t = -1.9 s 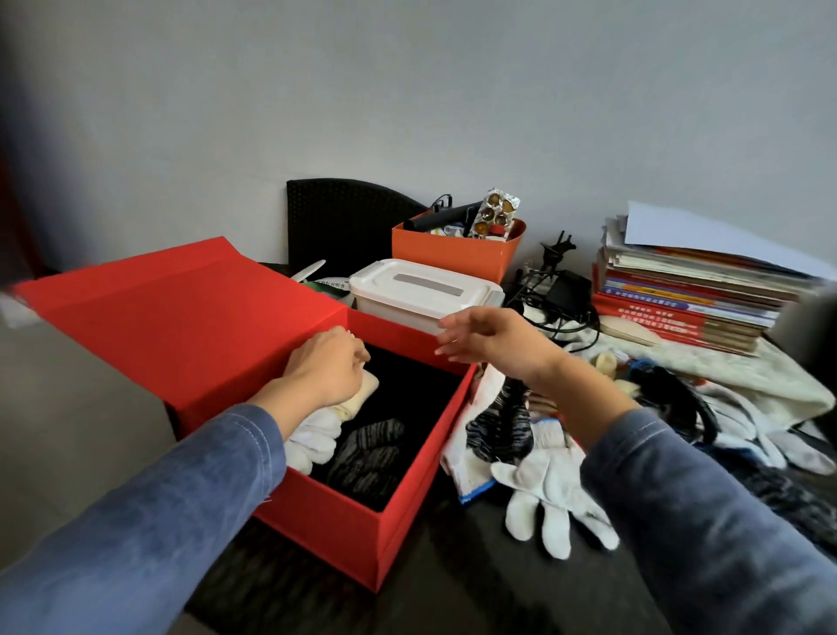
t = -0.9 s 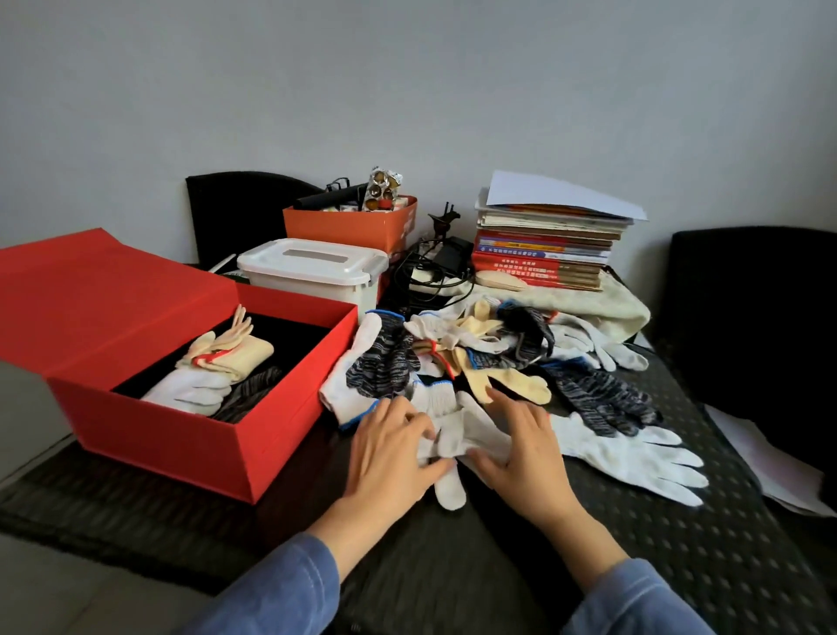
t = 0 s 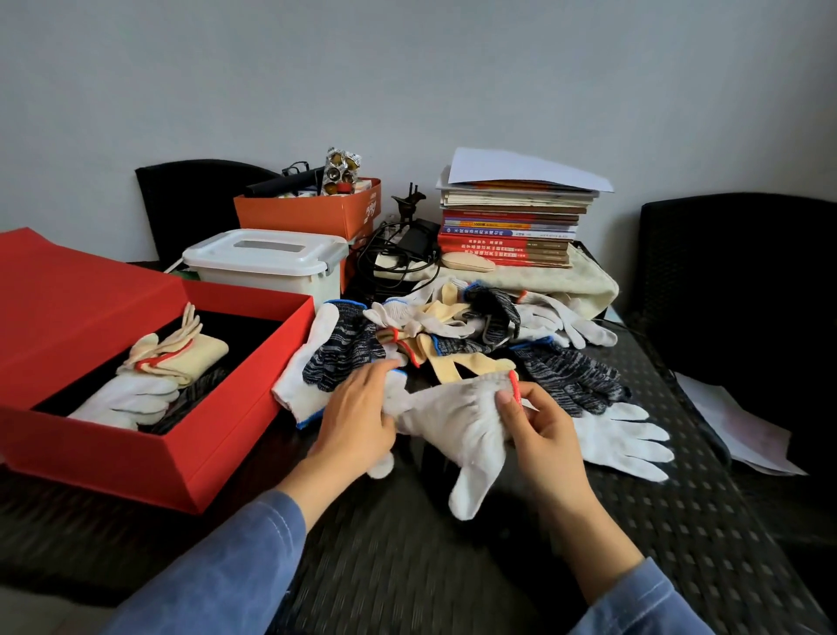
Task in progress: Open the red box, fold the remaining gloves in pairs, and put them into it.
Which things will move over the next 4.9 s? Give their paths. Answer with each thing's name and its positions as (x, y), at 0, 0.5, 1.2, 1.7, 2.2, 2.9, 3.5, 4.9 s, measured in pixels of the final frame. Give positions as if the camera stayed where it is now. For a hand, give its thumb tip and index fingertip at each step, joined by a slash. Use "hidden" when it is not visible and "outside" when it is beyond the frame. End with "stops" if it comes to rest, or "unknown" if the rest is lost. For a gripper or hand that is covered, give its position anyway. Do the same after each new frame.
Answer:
white glove with red cuff: (458, 419) (465, 494) (491, 517) (474, 520) (474, 520) (474, 520) (491, 552) (486, 519)
white glove with red cuff: (611, 440) (611, 440) (610, 440) (512, 405) (493, 403) (470, 497) (492, 514) (480, 500)
left hand: (385, 407)/(398, 362) (442, 487)/(443, 455) (513, 504)/(503, 435) (456, 398)/(442, 374) (459, 397)/(459, 360) (397, 507)/(456, 475) (476, 537)/(493, 537) (473, 530)/(473, 531)
right hand: (495, 390)/(488, 399) (511, 450)/(522, 474) (519, 424)/(533, 418) (540, 382)/(522, 357) (537, 383)/(528, 361) (523, 471)/(513, 440) (535, 487)/(515, 467) (531, 529)/(507, 501)

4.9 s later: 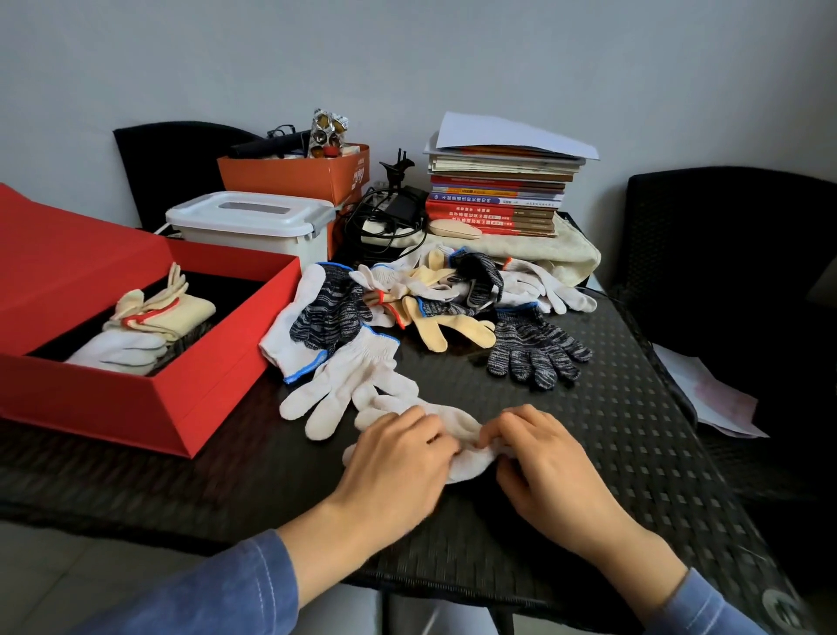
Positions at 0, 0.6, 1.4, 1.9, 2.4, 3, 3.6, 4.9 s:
white glove with red cuff: (463, 458) (443, 460) (379, 423) (206, 260) (242, 313) (238, 310) stops
white glove with red cuff: (458, 443) (441, 446) (384, 417) (208, 255) (245, 310) (240, 307) stops
white glove with blue cuff: (348, 378) (348, 378) (348, 378) (348, 378) (348, 378) (329, 385) (350, 376) (395, 428)
white glove with blue cuff: (286, 335) (286, 335) (286, 335) (286, 335) (286, 335) (286, 335) (286, 335) (292, 315)
left hand: (451, 469)/(451, 470) (433, 457)/(417, 454) (345, 408)/(336, 408) (183, 252)/(183, 250) (225, 315)/(211, 321) (259, 235)/(263, 244) (367, 365)/(365, 366) (295, 355)/(304, 351)
right hand: (505, 467)/(483, 442) (458, 445)/(462, 387) (394, 399)/(392, 366) (222, 230)/(233, 220) (364, 267)/(340, 261) (365, 356)/(380, 351) (423, 353)/(437, 346) (378, 426)/(394, 364)

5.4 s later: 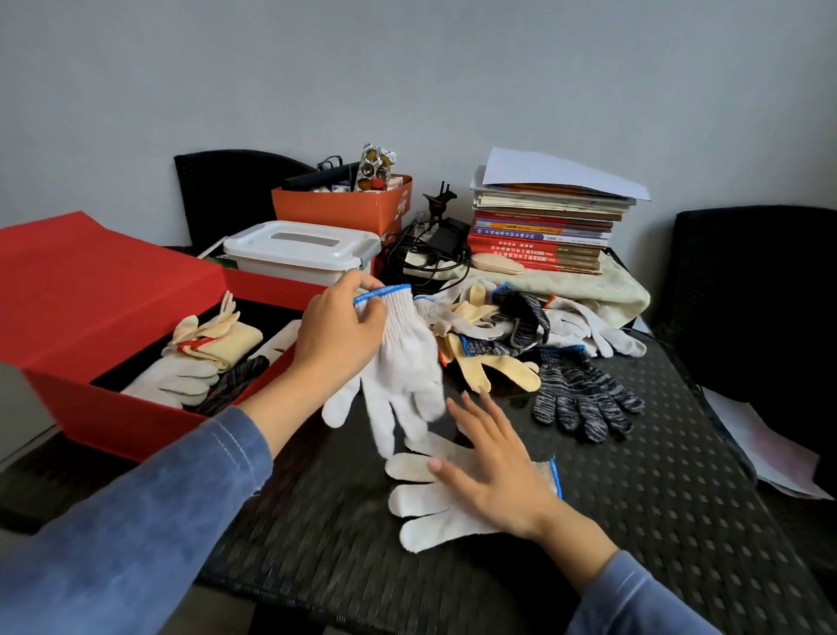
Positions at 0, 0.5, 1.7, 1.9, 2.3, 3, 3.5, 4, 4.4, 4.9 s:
white glove with blue cuff: (455, 495) (490, 527) (490, 527) (490, 527) (490, 527) (512, 522) (503, 510) (486, 524) (473, 522) (462, 467)
white glove with blue cuff: (395, 367) (454, 400) (478, 474) (479, 476) (488, 474) (498, 482) (491, 489) (480, 497) (472, 502) (462, 454)
left hand: (373, 298)/(383, 293) (461, 330)/(447, 320) (428, 436)/(422, 446) (426, 420)/(418, 406) (465, 523)/(455, 526) (485, 456)/(467, 418) (497, 490)/(475, 417) (474, 501)/(485, 440) (450, 499)/(472, 479) (439, 456)/(439, 395)
right hand: (436, 454)/(449, 390) (458, 344)/(471, 311) (531, 472)/(515, 434) (528, 475)/(517, 437) (534, 480)/(522, 441) (518, 436)/(526, 434) (495, 457)/(496, 448) (497, 493)/(487, 478) (534, 535)/(492, 494) (487, 445)/(493, 459)

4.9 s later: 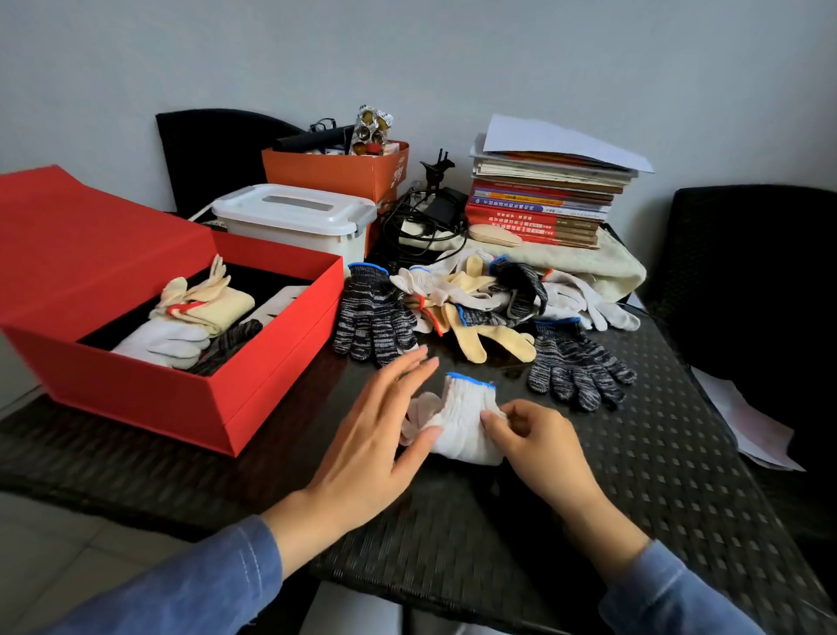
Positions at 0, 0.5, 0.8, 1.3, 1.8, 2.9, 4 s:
white glove with blue cuff: (463, 427) (439, 424) (367, 343) (165, 293) (155, 332) stops
white glove with blue cuff: (460, 418) (440, 417) (379, 340) (175, 289) (159, 328) stops
dark speckled glove with blue cuff: (374, 313) (374, 313) (374, 313) (374, 313) (374, 313) (406, 311) (514, 442)
white glove with blue cuff: hidden hidden hidden hidden hidden (352, 311) (382, 331)
left hand: (437, 419)/(438, 359) (409, 420)/(435, 396) (348, 334)/(362, 313) (150, 287)/(142, 287) (101, 286)/(134, 283) (369, 291)/(365, 258) (511, 404)/(518, 360)
right hand: (484, 411)/(489, 424) (442, 453)/(442, 404) (390, 302)/(394, 299) (164, 261)/(184, 255) (238, 254)/(228, 237) (440, 328)/(427, 328) (552, 386)/(562, 341)

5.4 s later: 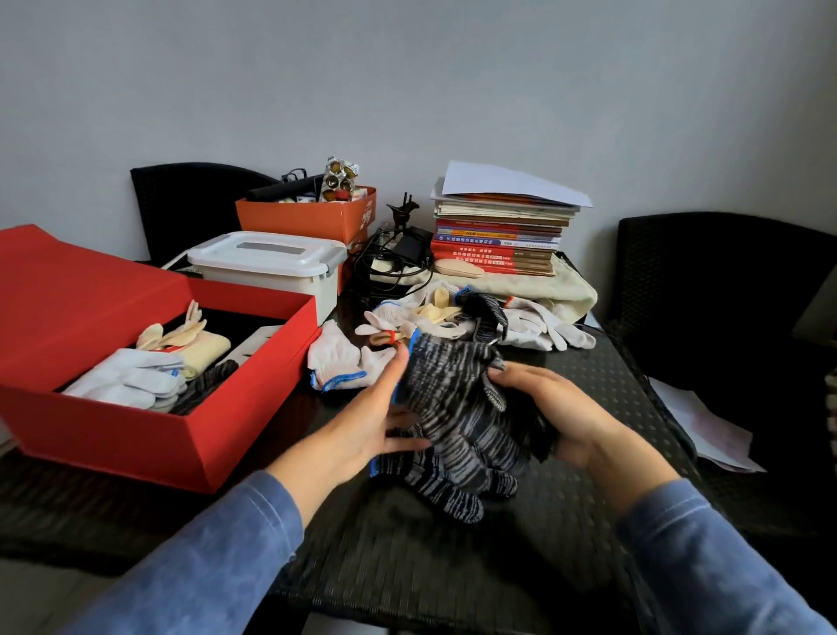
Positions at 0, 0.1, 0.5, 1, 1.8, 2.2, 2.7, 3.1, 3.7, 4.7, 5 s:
dark speckled glove with blue cuff: (438, 487) (438, 487) (438, 487) (438, 487) (446, 434) (444, 442) (424, 443) (420, 446) (420, 447) (411, 444) (371, 445)
dark speckled glove with blue cuff: (458, 399) (450, 419) (450, 445) (445, 448) (458, 427) (454, 432) (431, 433) (428, 436) (423, 434) (417, 439) (393, 438)
left hand: (414, 356)/(438, 378) (420, 370)/(436, 388) (409, 411)/(406, 422) (407, 412)/(383, 423) (435, 460)/(428, 454) (436, 476)/(432, 455) (441, 506)/(430, 471) (388, 479)/(411, 440) (426, 468)/(420, 460) (396, 442)/(398, 428) (360, 413)/(361, 398)
right hand: (488, 376)/(469, 380) (481, 379)/(462, 399) (478, 404)/(467, 409) (470, 415)/(476, 385) (439, 483)/(440, 473) (468, 496)/(449, 483) (438, 436)/(442, 416) (418, 441)/(452, 439) (428, 485)/(432, 458) (416, 483)/(413, 432) (402, 406)/(395, 395)

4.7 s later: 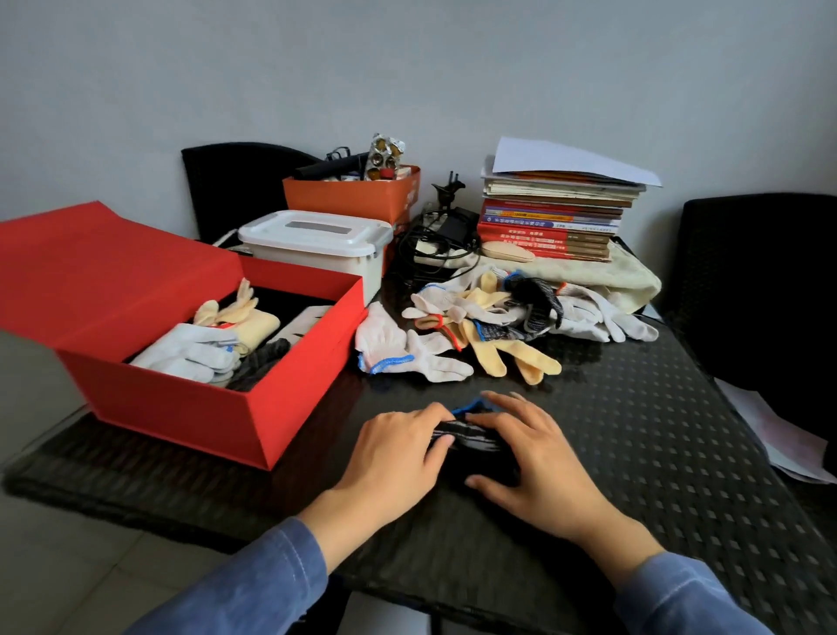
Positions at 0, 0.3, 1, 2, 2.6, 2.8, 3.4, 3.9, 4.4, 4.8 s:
dark speckled glove with blue cuff: (471, 433) (439, 433) (270, 272) hidden (306, 317) stops
dark speckled glove with blue cuff: (468, 427) (440, 425) (270, 264) hidden (310, 311) stops
white glove with blue cuff: (445, 301) (445, 301) (445, 301) (445, 301) (445, 301) (448, 302) (531, 384) (517, 440) (518, 455) (519, 463)
left hand: (450, 430)/(451, 415) (415, 398)/(415, 382) (257, 270)/(260, 272) (356, 273)/(360, 280) (442, 320)/(449, 299) (419, 318)/(429, 286) (525, 382)/(513, 384) (468, 411)/(472, 411) (393, 354)/(390, 336) (396, 307)/(396, 306)
right hand: (470, 472)/(467, 421) (458, 393)/(450, 381) (294, 248)/(307, 225) (494, 317)/(475, 307) (492, 380)/(503, 371) (492, 379)/(502, 371) (542, 372)/(536, 348) (543, 374)/(527, 359) (504, 434)/(490, 417) (508, 472)/(480, 429)

